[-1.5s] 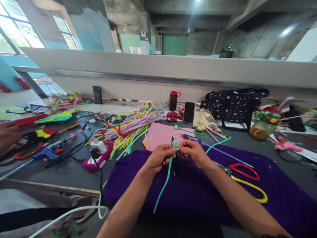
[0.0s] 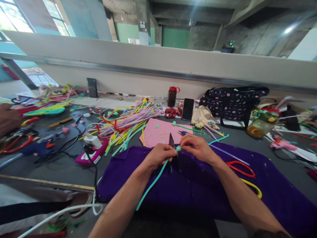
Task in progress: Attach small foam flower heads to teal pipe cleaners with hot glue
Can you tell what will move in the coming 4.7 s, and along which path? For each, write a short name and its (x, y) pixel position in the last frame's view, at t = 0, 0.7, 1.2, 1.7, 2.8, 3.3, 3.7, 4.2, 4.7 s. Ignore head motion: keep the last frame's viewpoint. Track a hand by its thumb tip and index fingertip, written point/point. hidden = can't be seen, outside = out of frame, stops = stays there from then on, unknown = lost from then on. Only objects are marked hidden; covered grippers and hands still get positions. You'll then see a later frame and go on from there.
teal pipe cleaner with flower head: (158, 177) (159, 177) (158, 177) (155, 175) (159, 175) (160, 176) (164, 175) (167, 179) (170, 173)
right hand: (184, 148)/(182, 149) (183, 149)/(182, 151) (182, 151)/(180, 153) (184, 147)/(180, 144) (180, 154)/(176, 142) (180, 152)/(177, 148) (182, 148)/(180, 147) (187, 139)/(179, 140) (178, 145)/(176, 149)

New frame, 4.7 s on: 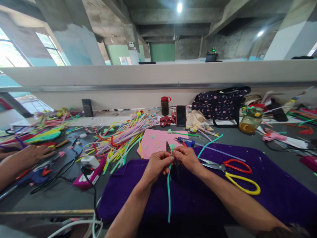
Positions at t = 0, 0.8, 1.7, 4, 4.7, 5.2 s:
teal pipe cleaner with flower head: (168, 182) (167, 181) (168, 176) (176, 167) (177, 168) (177, 170)
left hand: (174, 157)/(172, 161) (171, 158)/(172, 158) (167, 152)/(168, 155) unknown
right hand: (173, 153)/(172, 157) (172, 156)/(169, 153) (170, 159)/(169, 161) (173, 155)/(174, 159) (172, 153)/(175, 158) (171, 157)/(173, 161)

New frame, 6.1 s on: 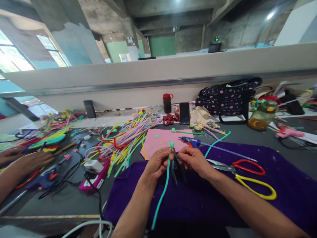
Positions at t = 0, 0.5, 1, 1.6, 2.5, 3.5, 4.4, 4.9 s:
teal pipe cleaner with flower head: (167, 183) (174, 183) (178, 179) (176, 178) (173, 185) (177, 185) (174, 186) (169, 185)
left hand: (171, 150)/(173, 152) (175, 151)/(176, 155) (179, 153)/(180, 153) (178, 155)/(180, 154) (174, 151)/(176, 154) (175, 151)/(177, 155) (173, 151)/(174, 152) (170, 150)/(172, 153)
right hand: (179, 155)/(181, 160) (181, 151)/(181, 153) (182, 152)/(180, 151) (182, 152)/(182, 152) (182, 152)/(181, 154) (182, 154)/(176, 150) (182, 157)/(176, 155) (179, 160)/(177, 167)

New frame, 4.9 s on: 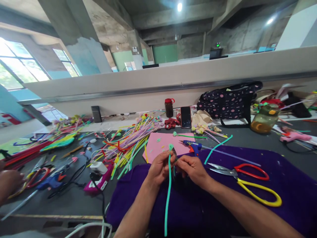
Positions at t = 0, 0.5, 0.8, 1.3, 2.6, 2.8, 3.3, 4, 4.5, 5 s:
teal pipe cleaner with flower head: (169, 187) (173, 185) (171, 185) (170, 185) (158, 176) (156, 176) (159, 174) (165, 177) (165, 176) (162, 174)
left hand: (170, 153)/(173, 155) (175, 155)/(175, 158) (177, 158)/(177, 159) (181, 162)/(182, 161) (155, 150)/(156, 153) (153, 150)/(155, 153) (155, 150)/(157, 152) (160, 151)/(160, 154) (159, 151)/(159, 153) (158, 150)/(157, 152)
right hand: (179, 163)/(177, 170) (174, 172)/(176, 176) (182, 157)/(181, 157) (181, 163)/(178, 151) (169, 144)/(168, 144) (168, 143)/(168, 144) (160, 142)/(159, 140) (160, 147)/(163, 151) stops

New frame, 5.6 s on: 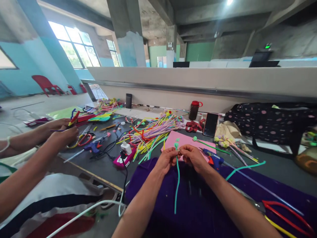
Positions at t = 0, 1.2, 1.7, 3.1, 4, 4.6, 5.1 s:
teal pipe cleaner with flower head: (179, 177) (180, 178) (182, 178) (182, 181) stops
blue hot glue gun: (214, 159) (214, 159) (215, 158) (211, 156) (205, 162) stops
left hand: (179, 151)/(177, 154) (182, 152)/(181, 155) (184, 153)/(183, 157) (186, 155)/(185, 159) (188, 156)/(185, 158) stops
right hand: (181, 151)/(180, 153) (190, 147)/(189, 147) (219, 158)/(218, 161) (208, 169)/(206, 164) (205, 175)/(204, 169) stops

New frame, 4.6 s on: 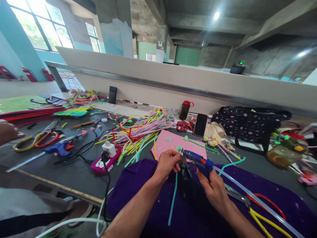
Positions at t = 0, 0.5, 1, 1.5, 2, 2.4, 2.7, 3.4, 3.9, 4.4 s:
teal pipe cleaner with flower head: (176, 185) (176, 186) (176, 185) (175, 185) (175, 184) (171, 187) (170, 188) (171, 190) (165, 192) (164, 196)
blue hot glue gun: (201, 161) (202, 161) (201, 162) (201, 163) (208, 157) (201, 154) (196, 153) stops
left hand: (183, 156)/(179, 158) (183, 157)/(180, 159) (182, 156)/(179, 158) (182, 156)/(180, 159) (181, 155)/(179, 159) (183, 158)/(181, 164) (184, 160)/(181, 164) (187, 163)/(183, 168) (187, 171)/(187, 174) (186, 172)/(186, 174)
right hand: (200, 174)/(198, 168) (201, 174)/(199, 169) (200, 175)/(199, 169) (200, 175)/(199, 169) (205, 169)/(203, 169) (203, 159)/(205, 165) (197, 162)/(194, 160) (194, 164)/(193, 166) (197, 163)/(195, 165) (195, 168)/(193, 169)

